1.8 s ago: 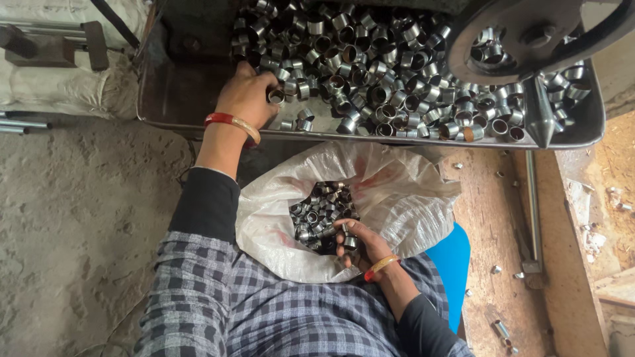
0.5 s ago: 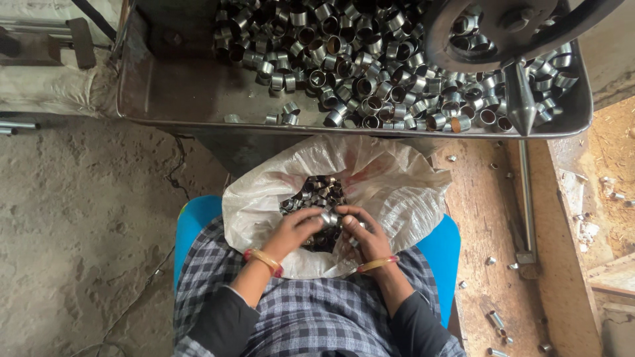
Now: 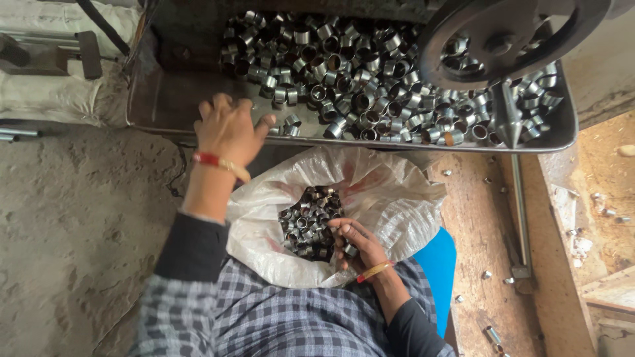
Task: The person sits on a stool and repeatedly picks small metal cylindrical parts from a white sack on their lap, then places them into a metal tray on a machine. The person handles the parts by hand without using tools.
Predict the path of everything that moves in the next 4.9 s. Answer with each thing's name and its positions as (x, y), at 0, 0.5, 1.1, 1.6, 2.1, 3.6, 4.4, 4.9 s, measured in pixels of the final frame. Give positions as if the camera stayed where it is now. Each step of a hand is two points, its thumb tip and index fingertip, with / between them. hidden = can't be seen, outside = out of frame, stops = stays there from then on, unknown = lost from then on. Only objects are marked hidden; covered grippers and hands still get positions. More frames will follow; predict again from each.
handful of shiny metal rings: (288, 126) (322, 120) (293, 235) (314, 239) (317, 247) (305, 221) hidden hidden
handful of shiny metal rings: hidden hidden (280, 90) (280, 90) (280, 90) (280, 90) (274, 91) (267, 95)
small bunch of metal rings: (348, 247) (350, 247) (343, 235) (335, 247) (335, 242) (346, 229) (340, 242) (337, 239)
left hand: (274, 118)/(248, 110) (351, 127)/(327, 128) (283, 213)/(305, 216) (333, 239)/(329, 235) (327, 233)/(332, 235) (304, 214)/(314, 206) (297, 108)/(278, 63) (273, 82)/(273, 70)
right hand: (346, 226)/(332, 224) (346, 225)/(332, 223) (344, 227)/(340, 213) (333, 251)/(324, 224) (330, 244)/(324, 228) (353, 228)/(342, 221) (349, 228)/(338, 229) (346, 228)/(338, 225)

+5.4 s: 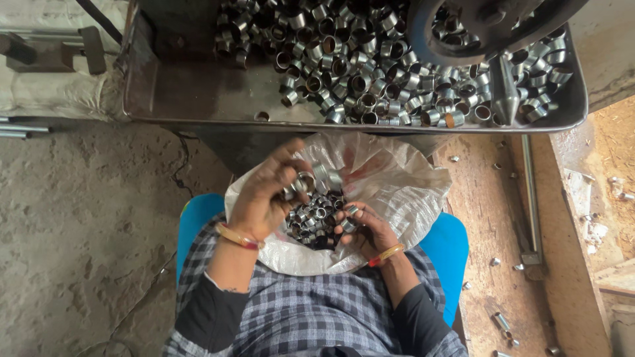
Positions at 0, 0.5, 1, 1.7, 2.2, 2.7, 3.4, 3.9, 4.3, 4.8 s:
handful of shiny metal rings: (298, 185) (305, 211) (331, 231) hidden hidden hidden hidden hidden hidden hidden
handful of shiny metal rings: hidden hidden (290, 84) (290, 84) (298, 76) (290, 103) (322, 220) (320, 212) (320, 215) (318, 220)
left hand: (289, 171)/(299, 147) (303, 214)/(309, 200) (330, 211)/(336, 197) (319, 137)/(323, 125) (307, 98)/(301, 69) (275, 104)/(287, 93) (319, 207)/(330, 205) (309, 220)/(321, 200) (309, 205)/(321, 199) (330, 224)/(332, 213)
right hand: (357, 211)/(348, 207) (357, 210)/(351, 201) (351, 209)/(332, 208) (352, 212)/(336, 197) (346, 212)/(331, 205) (357, 205)/(333, 205) (345, 218)/(339, 208) (354, 213)/(344, 205) (357, 213)/(346, 206) (346, 218)/(339, 214)

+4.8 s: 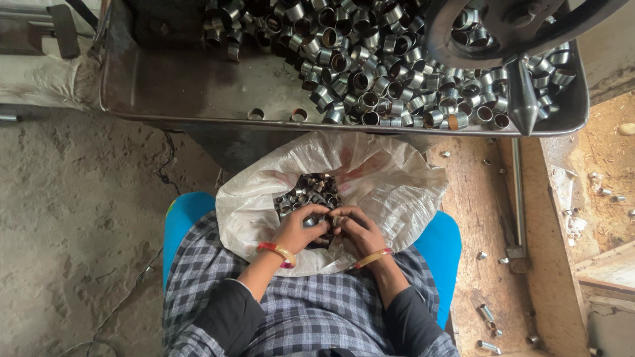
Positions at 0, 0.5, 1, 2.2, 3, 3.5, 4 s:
handful of shiny metal rings: (226, 38) (226, 38) (227, 13) (300, 203) hidden hidden hidden
handful of shiny metal rings: hidden hidden hidden hidden (283, 80) (285, 73) (264, 57)
small bunch of metal rings: (338, 221) (339, 220) (334, 221) (341, 218) (342, 219) (350, 211) (349, 212)
left hand: (326, 225)/(327, 212) (292, 118)/(293, 108) (243, 55)/(245, 14) (279, 182)/(303, 178) (295, 90)/(284, 56) (294, 112)/(296, 66) (252, 49)/(255, 21)
right hand: (342, 218)/(335, 214) (341, 217)/(334, 215) (338, 217)/(331, 216) (350, 211)/(338, 212) (353, 212)/(341, 213) (360, 206)/(349, 206) (358, 207)/(348, 207)

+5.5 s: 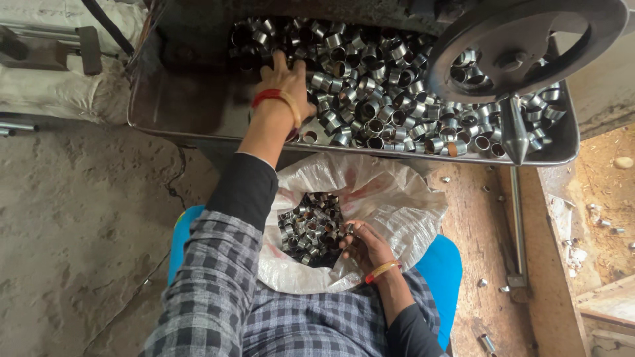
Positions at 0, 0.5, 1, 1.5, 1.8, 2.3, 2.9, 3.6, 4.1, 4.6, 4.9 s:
handful of shiny metal rings: (296, 79) (297, 89) (293, 90) (279, 92) (281, 96) (315, 207) hidden hidden hidden hidden hidden
handful of shiny metal rings: hidden hidden hidden hidden hidden (304, 123) (304, 123) (314, 120) (263, 99) (307, 218) hidden
small bunch of metal rings: (349, 230) (348, 231) (347, 232) (350, 230) (349, 230) (354, 227) (341, 240) (347, 236) (346, 234) (352, 235) (355, 237)
left hand: (310, 115)/(298, 69) (311, 113)/(298, 80) (295, 90)/(297, 67) (267, 95)/(277, 86) (265, 81)/(274, 86) (306, 197)/(320, 198) (332, 239)/(340, 223) (319, 144)/(309, 115) (261, 96)/(262, 76) (292, 220)/(308, 196) (299, 238)/(309, 209)
right hand: (359, 226)/(349, 225) (356, 226)/(346, 227) (355, 226)/(346, 227) (359, 224)/(348, 226) (358, 224)/(348, 226) (364, 221)/(351, 223) (345, 239)/(336, 234) (352, 232)/(341, 229) (351, 231)/(341, 229) (362, 222)/(345, 227) (363, 223)/(347, 229)

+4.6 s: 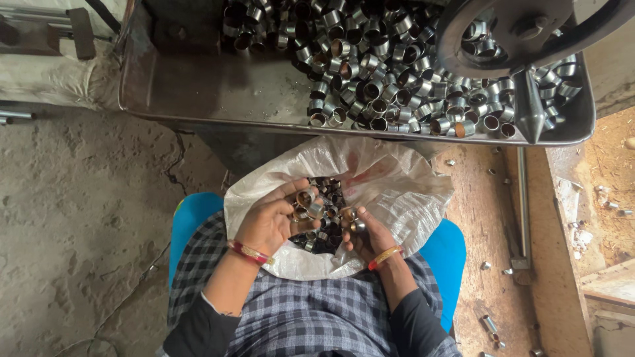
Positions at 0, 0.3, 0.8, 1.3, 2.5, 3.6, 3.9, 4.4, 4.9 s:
handful of shiny metal rings: (322, 107) (322, 107) (322, 107) (326, 85) (309, 88) (295, 203) hidden hidden hidden
left hand: (290, 207)/(307, 182) (298, 224)/(309, 195) (317, 205)/(318, 189) (344, 121)/(341, 68) (296, 99)/(304, 62) (290, 233)/(297, 200) (340, 226)/(342, 202) (323, 91)/(320, 41) (304, 81)/(296, 60)
right hand: (363, 208)/(345, 213) (364, 208)/(348, 215) (362, 211)/(345, 215) (358, 213)/(347, 219) (359, 212)/(348, 218) (360, 215)/(347, 219) (357, 215)/(341, 217) (355, 213)/(345, 229) (355, 212)/(344, 222)

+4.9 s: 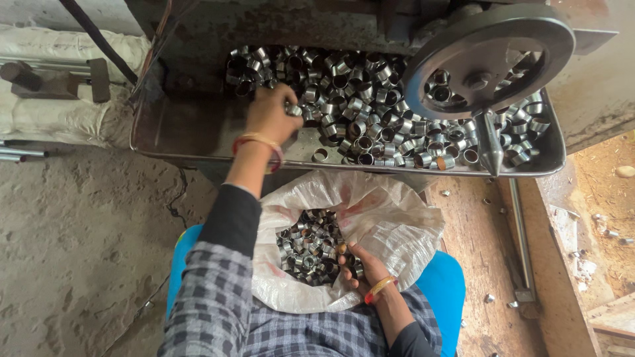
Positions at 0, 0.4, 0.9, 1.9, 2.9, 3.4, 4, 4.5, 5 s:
handful of shiny metal rings: (290, 107) (264, 107) (321, 175) hidden hidden hidden hidden hidden hidden
handful of shiny metal rings: hidden hidden hidden (317, 115) (317, 115) (323, 112) (316, 119) (301, 137) (320, 254)
small bunch of metal rings: (352, 261) (352, 259) (354, 259) (347, 267) (353, 261) (352, 261) (351, 263) (353, 262) (350, 247)
left hand: (302, 123)/(295, 106) (235, 97)/(252, 90) (307, 176)/(312, 151) (339, 263)/(338, 239) (336, 233)/(339, 224) (323, 134)/(330, 99) (321, 136)/(324, 113) (288, 128)/(302, 118) (311, 232)/(327, 233)
right hand: (352, 242)/(343, 252) (352, 241)/(344, 251) (355, 241)/(347, 249) (344, 255)/(332, 252) (356, 244)/(341, 242) (355, 245)/(340, 246) (353, 245)/(339, 248) (356, 245)/(341, 247) (342, 250)/(343, 236)

